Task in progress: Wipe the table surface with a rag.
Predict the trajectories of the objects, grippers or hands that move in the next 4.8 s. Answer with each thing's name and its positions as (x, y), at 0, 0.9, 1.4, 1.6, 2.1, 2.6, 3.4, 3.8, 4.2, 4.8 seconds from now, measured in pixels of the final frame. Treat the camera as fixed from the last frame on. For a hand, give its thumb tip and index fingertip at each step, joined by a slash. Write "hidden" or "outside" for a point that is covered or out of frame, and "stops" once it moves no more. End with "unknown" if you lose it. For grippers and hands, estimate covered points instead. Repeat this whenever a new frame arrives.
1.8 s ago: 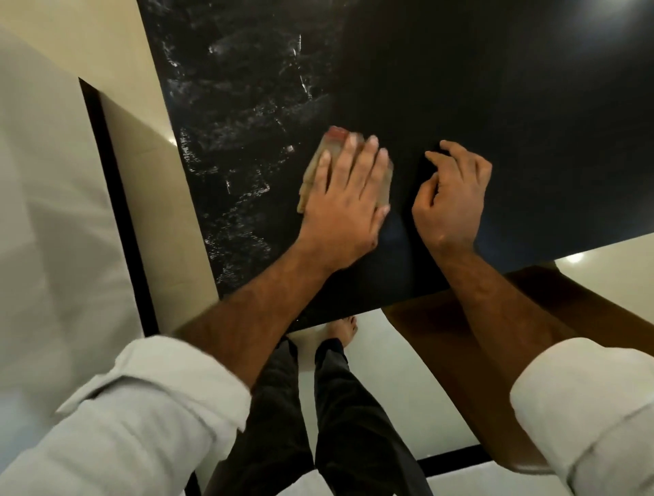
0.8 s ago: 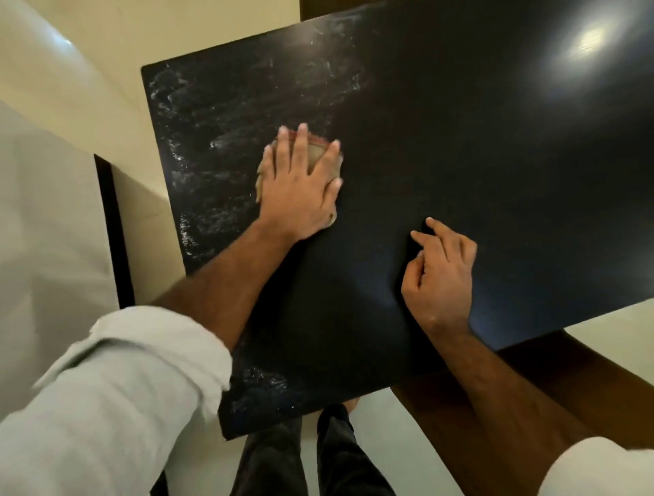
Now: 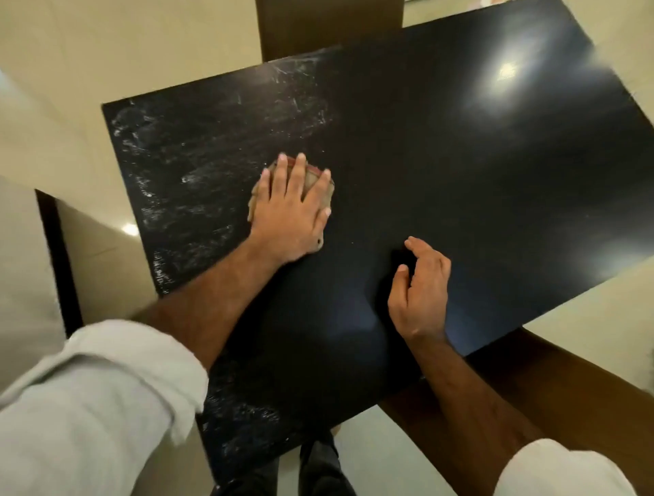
tan rag with red trim: (292, 198) (321, 236) (371, 143) (338, 199) (372, 95) (358, 253) (315, 339) (240, 435) (234, 415) (239, 403)
left hand: (325, 210)/(322, 171) (264, 243)/(244, 203) (264, 242)/(245, 204) (263, 242)/(247, 206) (264, 245)/(246, 209) (266, 241)/(245, 200) (220, 381)/(210, 332) (176, 397)/(169, 348) (275, 436)/(256, 380) (279, 418)/(260, 366)
right hand: (405, 268)/(408, 243) (291, 244)/(307, 205) (354, 143)/(365, 119) (317, 205)/(327, 175) (354, 87)/(371, 70) (336, 254)/(357, 225) (290, 345)/(305, 303) (235, 400)/(252, 349) (322, 321)/(332, 289) (322, 321)/(333, 286)

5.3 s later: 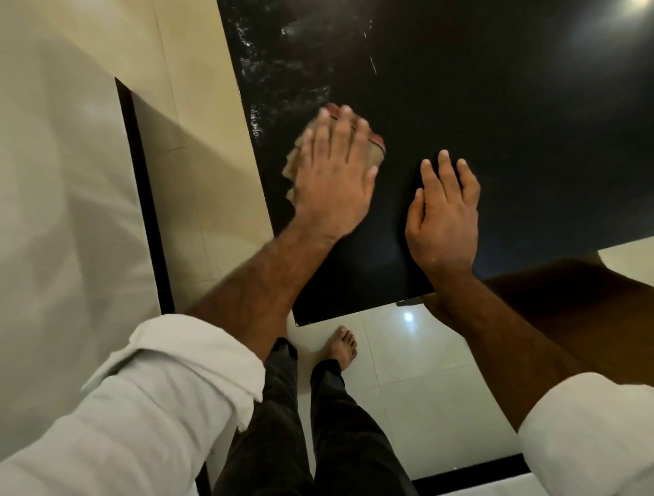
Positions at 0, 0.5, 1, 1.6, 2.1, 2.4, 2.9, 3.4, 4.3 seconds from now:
tan rag with red trim: (332, 153) (277, 141) (299, 160) (339, 170) (322, 178) (326, 92) (322, 41) (399, 14) (317, 31)
left hand: (373, 168)/(357, 119) (305, 152)/(283, 107) (328, 186)/(329, 138) (368, 202)/(379, 149) (275, 92)/(268, 56) (270, 72)/(254, 34) (271, 88)/(257, 35) (272, 90)/(259, 43) (242, 33)/outside
right hand: (422, 188)/(434, 159) (425, 188)/(434, 158) (425, 185)/(434, 156) (422, 184)/(432, 159) (282, 181)/(340, 153) (294, 105)/(322, 62) (292, 54)/(318, 17) (369, 20)/outside (284, 34)/(320, 4)

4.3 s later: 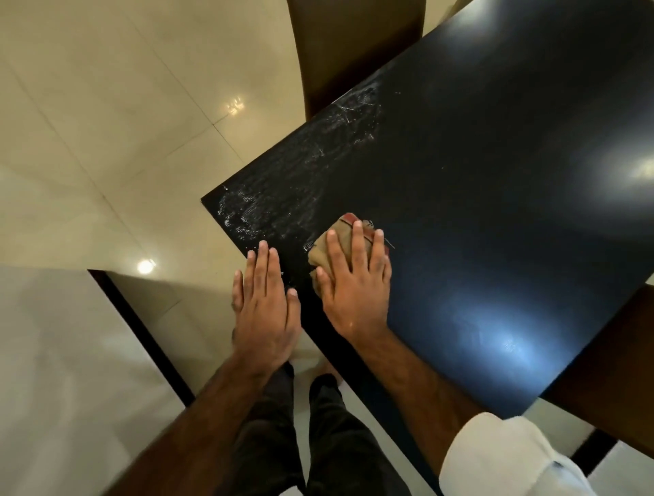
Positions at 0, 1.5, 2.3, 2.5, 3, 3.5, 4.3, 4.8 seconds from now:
tan rag with red trim: (345, 254) (233, 191) (315, 216) (357, 299) (341, 203) (260, 195) (346, 113) (345, 125)
left hand: (291, 289)/(271, 249) (269, 193)/(244, 159) (355, 221)/(340, 179) (397, 326)/(398, 278) (383, 211)/(373, 169) (298, 209)/(289, 170) (384, 120)/(372, 84) (377, 141)/(373, 100)
right hand: (320, 268)/(336, 230) (419, 217)/(431, 198) (439, 223)/(440, 200) (451, 227)/(443, 205) (452, 229)/(445, 206) (445, 231)/(442, 206) (435, 224)/(439, 202) (425, 166)/(454, 135)

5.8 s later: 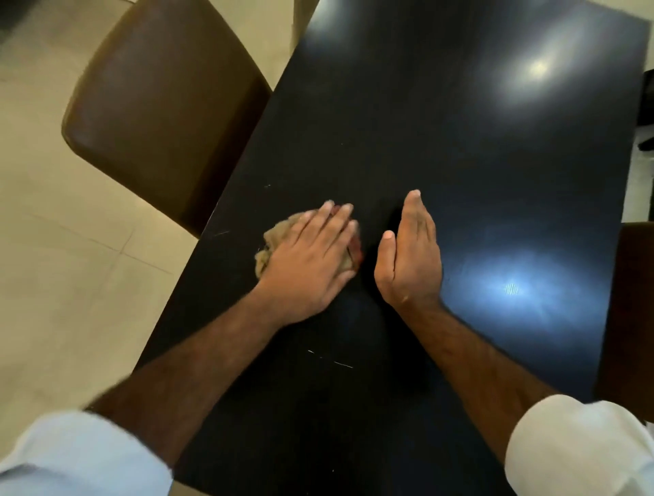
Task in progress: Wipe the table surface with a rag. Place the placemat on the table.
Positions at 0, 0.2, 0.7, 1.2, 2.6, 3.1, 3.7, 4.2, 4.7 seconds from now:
tan rag with red trim: (307, 250) (285, 192) (330, 302) (339, 456) outside outside outside outside outside
left hand: (352, 269)/(349, 217) (330, 200)/(317, 157) (371, 336)/(382, 286) (393, 478)/(379, 416) outside outside outside outside outside
right hand: (391, 230)/(416, 195) (383, 239)/(401, 204) (428, 232)/(435, 207) (427, 395)/(427, 348) outside outside outside outside outside

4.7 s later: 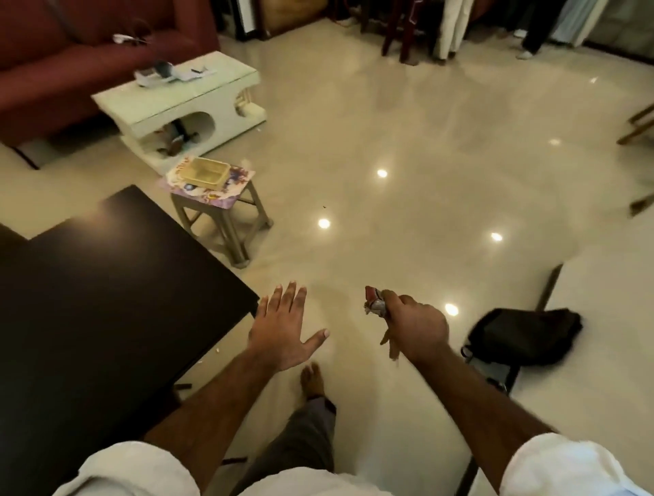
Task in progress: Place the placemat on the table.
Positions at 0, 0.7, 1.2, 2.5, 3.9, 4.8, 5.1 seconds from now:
tan rag with red trim: (381, 309) (291, 160) (227, 136) (203, 169) (200, 185) hidden hidden
small yellow plastic basket: (203, 173) (203, 173) (203, 173) (203, 168) (200, 188) hidden hidden
purple floral placemat: (206, 183) (206, 183) (206, 183) (206, 183) (218, 135) (182, 140) (144, 131)
left hand: (327, 326)/(299, 282) (252, 182)/(224, 181) (209, 122)/(229, 136) (187, 163)/(179, 169) (193, 191)/(195, 196) (169, 141)/(172, 141) (138, 128)/(138, 131)
right hand: (396, 343)/(393, 314) (288, 159)/(294, 151) (233, 138)/(224, 128) (208, 163)/(214, 162) (244, 120)/(247, 122) (222, 114)/(219, 114) (187, 92)/(186, 101)

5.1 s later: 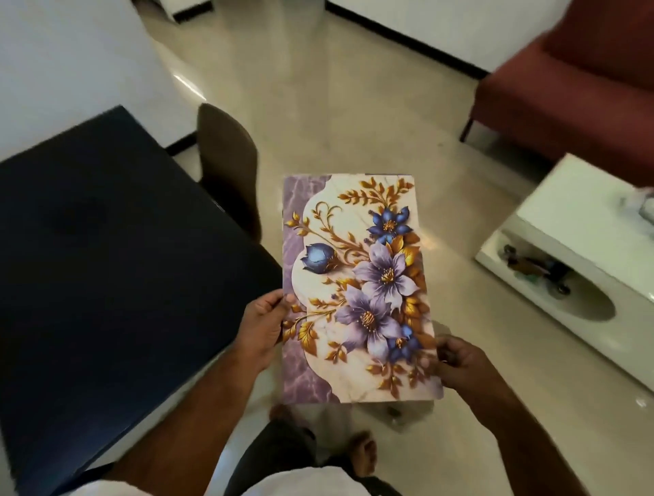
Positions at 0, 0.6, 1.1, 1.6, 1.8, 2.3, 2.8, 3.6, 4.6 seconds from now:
purple floral placemat: (358, 286) (191, 271) (134, 269) (137, 284) (140, 287) (136, 292) (111, 306) (111, 253) (171, 220)
purple floral placemat: hidden (44, 272) (6, 271) (37, 283) (37, 284) (105, 211) (88, 224) (83, 310) (83, 310)
left hand: (294, 299)/(301, 297) (77, 327)/(86, 326) (44, 304)/(45, 308) (53, 298)/(52, 313) (95, 292)/(67, 302) (100, 299)/(67, 309) (82, 312)/(52, 326) (35, 280)/(35, 274) (111, 221)/(107, 228)
right hand: (419, 364)/(422, 354) (216, 276)/(217, 271) (145, 241)/(143, 238) (147, 249)/(149, 247) (148, 250)/(154, 244) (142, 248)/(143, 248) (118, 255)/(121, 257) (132, 228)/(127, 219) (185, 181)/(192, 179)

